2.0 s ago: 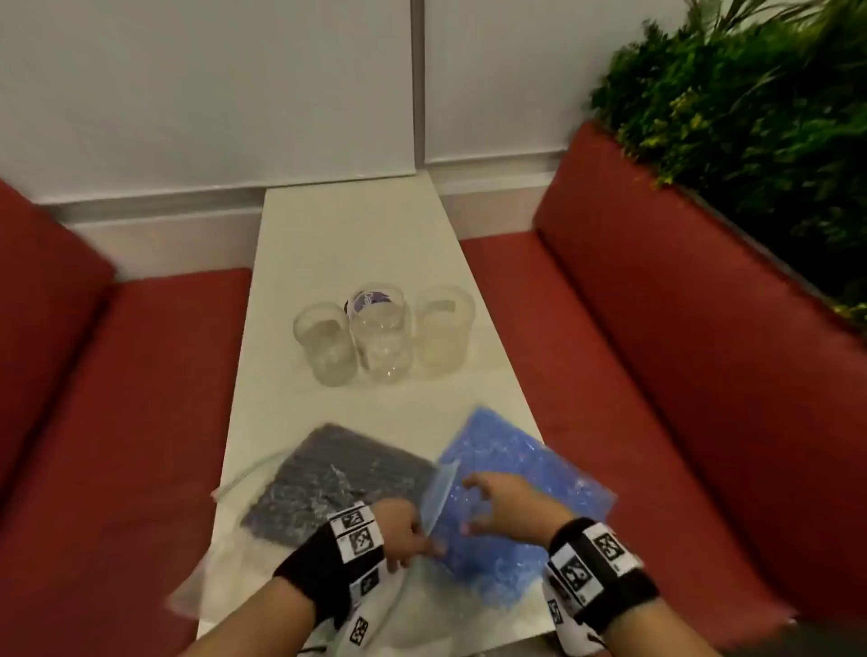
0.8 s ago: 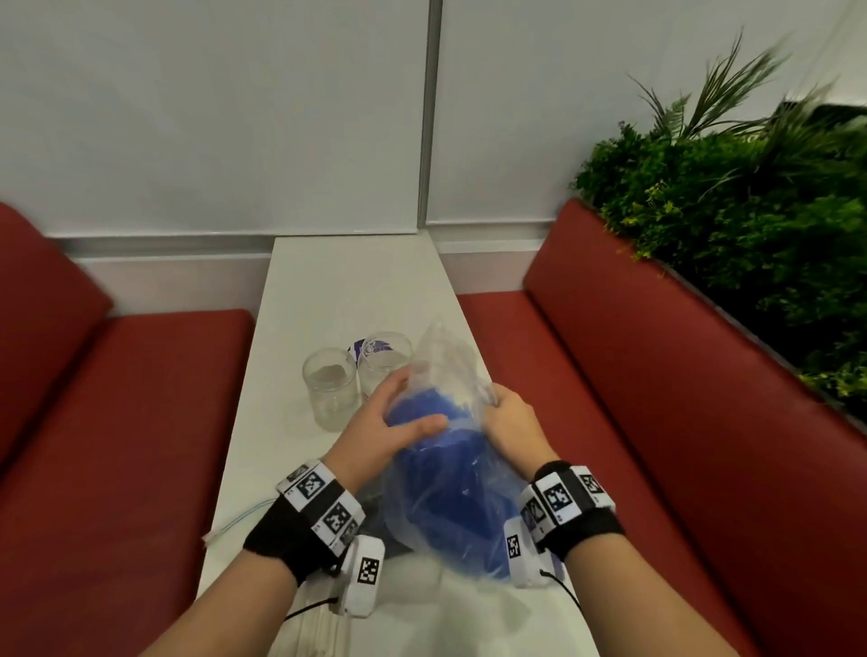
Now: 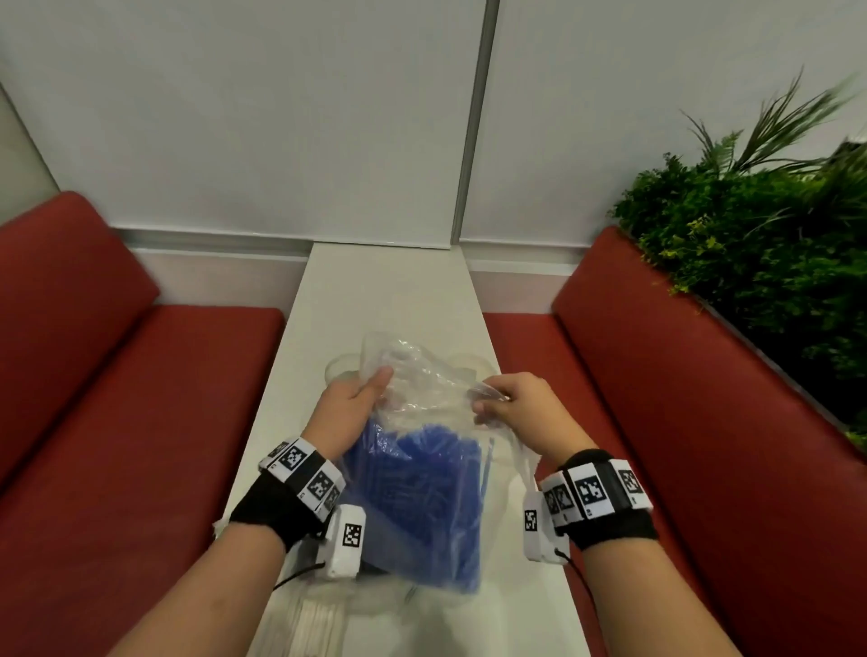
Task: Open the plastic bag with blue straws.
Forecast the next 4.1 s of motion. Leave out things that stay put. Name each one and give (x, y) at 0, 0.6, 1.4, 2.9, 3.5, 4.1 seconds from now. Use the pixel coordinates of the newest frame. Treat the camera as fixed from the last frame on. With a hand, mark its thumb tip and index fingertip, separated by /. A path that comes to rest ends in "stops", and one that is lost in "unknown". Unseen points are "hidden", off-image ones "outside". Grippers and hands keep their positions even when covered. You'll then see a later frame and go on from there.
clear plastic bag of blue straws: (424, 481) (431, 480) (436, 468) (448, 485) (431, 480) (427, 515)
left hand: (388, 368)/(394, 393) (411, 338)/(410, 324) (348, 312)/(355, 313) (439, 356)/(446, 368) (375, 376)/(377, 377) (426, 427)/(426, 429)
right hand: (477, 405)/(472, 407) (431, 348)/(425, 344) (475, 353)/(472, 354) (464, 397)/(462, 408) (487, 404)/(488, 392) (442, 394)/(443, 420)

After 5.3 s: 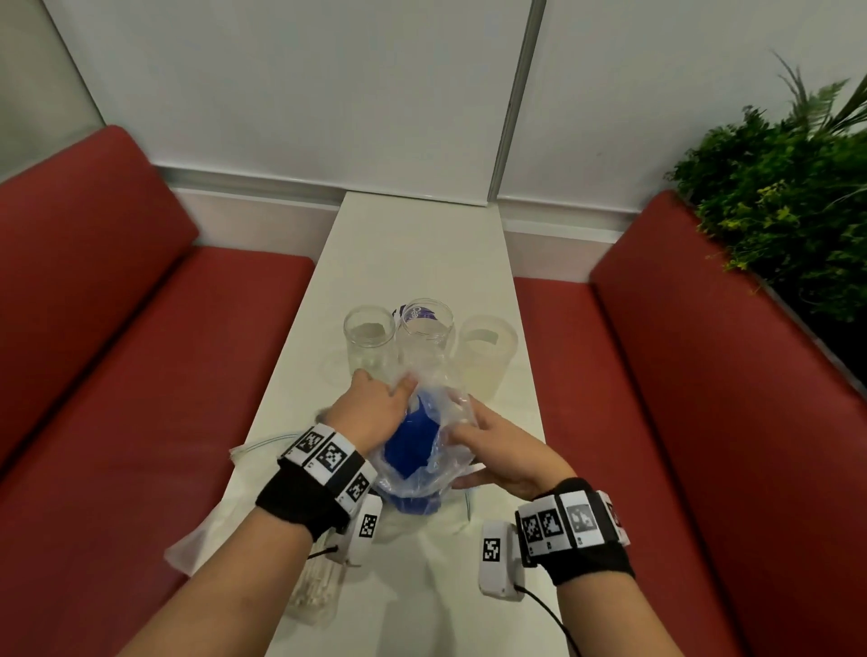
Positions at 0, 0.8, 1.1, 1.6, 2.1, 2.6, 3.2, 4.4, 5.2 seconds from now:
clear plastic bag of blue straws: (420, 447) (429, 467) (430, 464) (418, 439) (405, 438) (399, 452) (422, 443) (424, 447) (467, 456)
left hand: (412, 370)/(399, 404) (421, 402)/(413, 421) (424, 404)/(424, 412) (397, 447)/(417, 415) (390, 393)/(402, 398) (404, 404)/(407, 413) (416, 401)/(424, 415) (422, 388)/(409, 407) (448, 407)/(459, 393)
right hand: (441, 433)/(433, 389) (448, 421)/(427, 440) (460, 418)/(431, 439) (424, 440)/(417, 429) (406, 492)/(398, 419) (394, 483)/(413, 373) (393, 512)/(398, 462) (400, 487)/(430, 429) (433, 501)/(458, 462)

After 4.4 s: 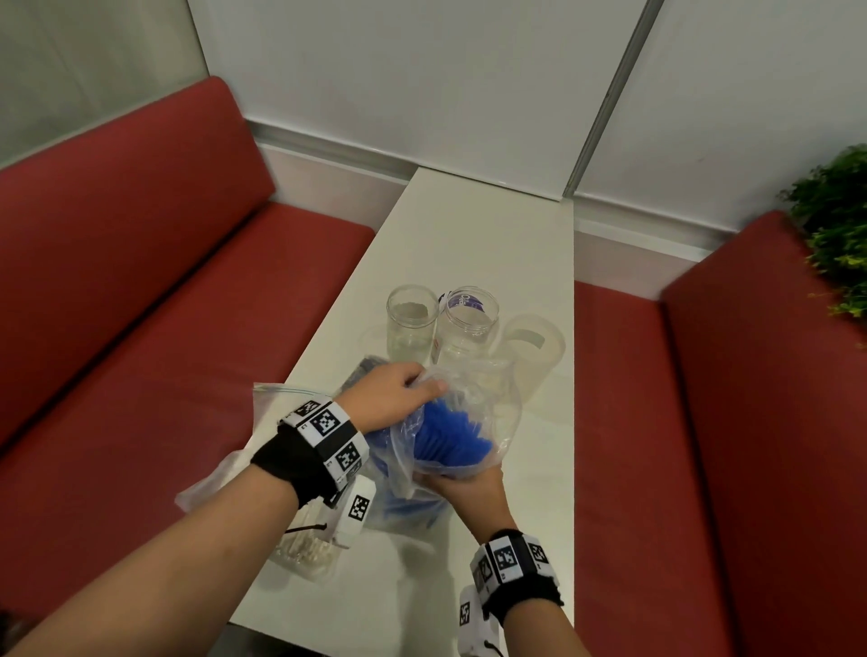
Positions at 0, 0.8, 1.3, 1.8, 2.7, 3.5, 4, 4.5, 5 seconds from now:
clear plastic bag of blue straws: (440, 440) (486, 458) (480, 455) (481, 459) (437, 454) (434, 447) (422, 449) (404, 447) (405, 443)
left hand: (449, 380)/(432, 396) (473, 405)/(487, 392) (471, 411)/(473, 412) (475, 402)/(478, 391) (402, 429)/(413, 422) (411, 409)/(420, 414) (397, 370)/(409, 369) (380, 368)/(401, 387) (367, 390)/(376, 407)
right hand: (409, 475)/(451, 422) (441, 496)/(475, 462) (437, 508)/(462, 470) (447, 510)/(466, 474) (455, 510)/(474, 487) (423, 490)/(480, 426) (448, 462)/(470, 424) (430, 449)/(446, 418) (417, 445)/(430, 432)

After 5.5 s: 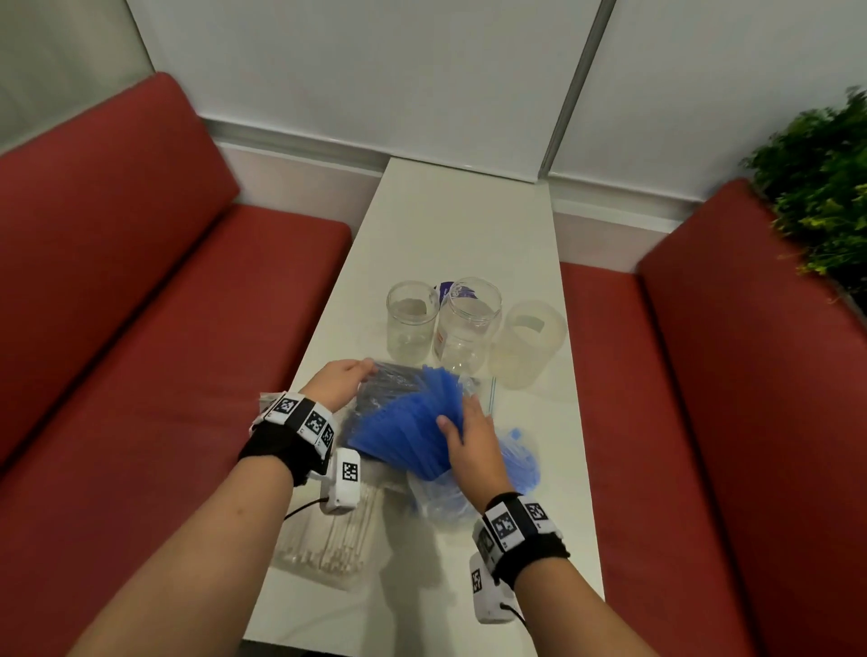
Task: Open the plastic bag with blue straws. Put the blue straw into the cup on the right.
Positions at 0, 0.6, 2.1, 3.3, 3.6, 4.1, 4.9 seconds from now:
clear plastic bag of blue straws: (427, 447) (488, 451) stops
bunch of blue straws: hidden (466, 389) (576, 331) (541, 310) (544, 306) (553, 305) (527, 336)
left hand: (370, 357)/(379, 371) (386, 342)/(400, 353) (521, 247)/(519, 285) (399, 294)/(425, 311) (443, 312)/(446, 320) (437, 352)/(436, 356) (417, 411)/(420, 407)
right hand: (443, 413)/(447, 398) (453, 398)/(447, 403) (670, 322)/(658, 348) (613, 274)/(606, 284) (562, 279)/(556, 292) (552, 287)/(552, 302) (523, 336)/(557, 313)

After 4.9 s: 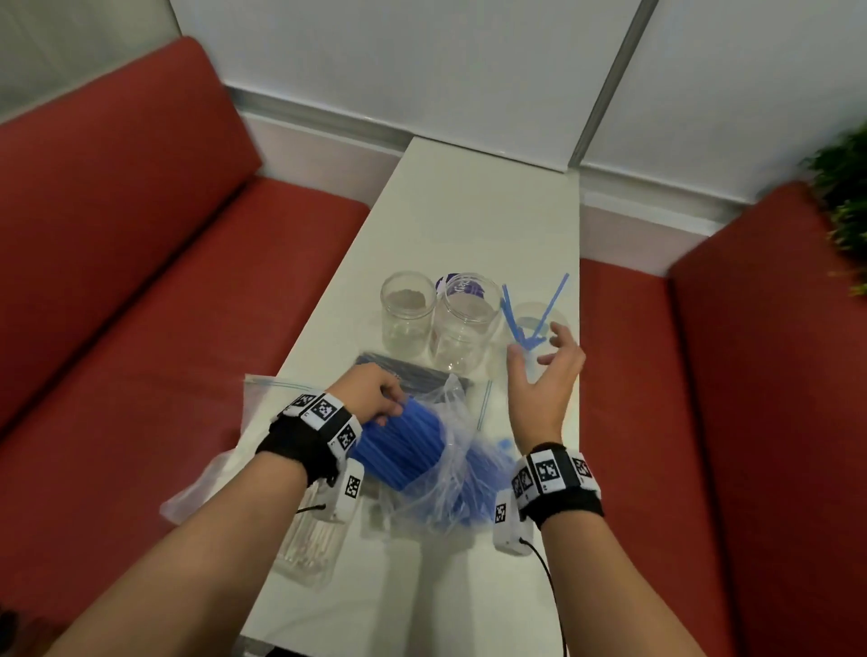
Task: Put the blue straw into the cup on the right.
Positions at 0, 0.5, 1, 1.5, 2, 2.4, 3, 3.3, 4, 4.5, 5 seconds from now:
bunch of blue straws: hidden hidden (418, 382) (428, 379) (448, 357) (495, 269) (479, 337) (476, 343) (499, 312) (474, 278) (448, 278)
left hand: (395, 413)/(398, 409) (395, 396)/(402, 390) (373, 321)/(385, 336) (366, 354)/(359, 368) (387, 355)/(391, 370) (427, 336)/(466, 368) (470, 387)/(463, 414) (471, 392)/(450, 418) (455, 230)/(441, 217) (523, 250)/(502, 281) (503, 279)/(469, 300)
right hand: (513, 345)/(555, 322) (404, 431)/(415, 417) (406, 399)/(406, 391) (413, 392)/(411, 375) (426, 330)/(424, 315) (464, 243)/(469, 223) (475, 240)/(510, 190) (485, 220)/(470, 254) (579, 344)/(593, 325) (511, 337)/(510, 327) (525, 284)/(493, 294)

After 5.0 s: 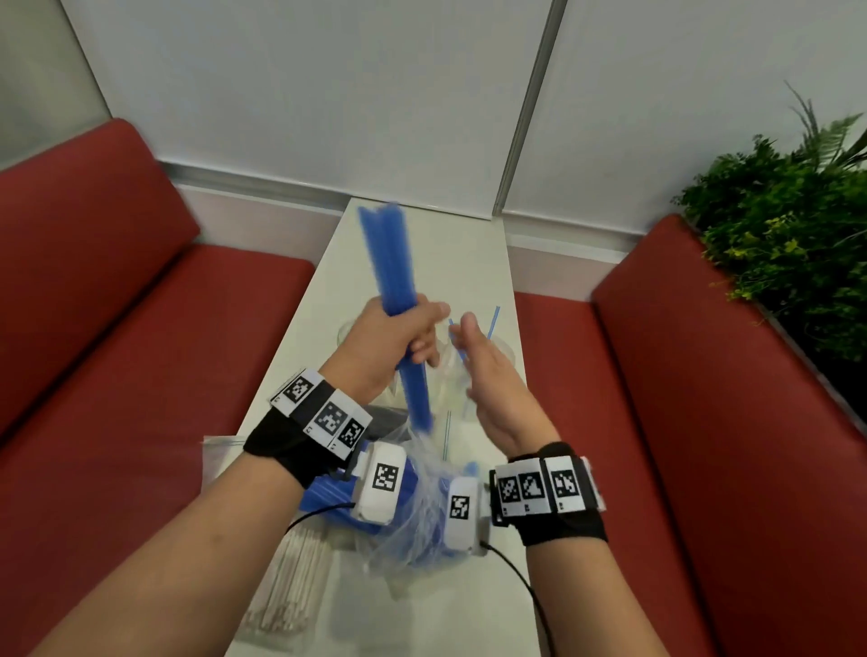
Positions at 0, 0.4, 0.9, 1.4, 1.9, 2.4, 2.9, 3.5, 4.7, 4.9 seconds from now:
bunch of blue straws: (401, 314) (508, 336) (490, 334) (522, 304) (484, 350) (463, 354) stops
bunch of blue straws: hidden hidden hidden hidden hidden hidden hidden (411, 388) (455, 381) (464, 387)
left hand: (447, 311)/(421, 330) (473, 361)/(466, 409) (443, 370)/(441, 383) (371, 356)/(381, 372) (355, 426)/(344, 429) (325, 514)/(339, 491) (341, 457)/(349, 450) (359, 393)/(373, 404) (441, 440)/(432, 463) (446, 447)/(431, 469)
right hand: (465, 313)/(440, 325) (519, 254)/(528, 290) (489, 301)/(491, 314) (524, 288)/(526, 290) (472, 350)/(488, 342) (452, 346)/(453, 333) (346, 493)/(362, 486) (393, 359)/(392, 363) (453, 278)/(468, 278) (466, 277)/(475, 290)

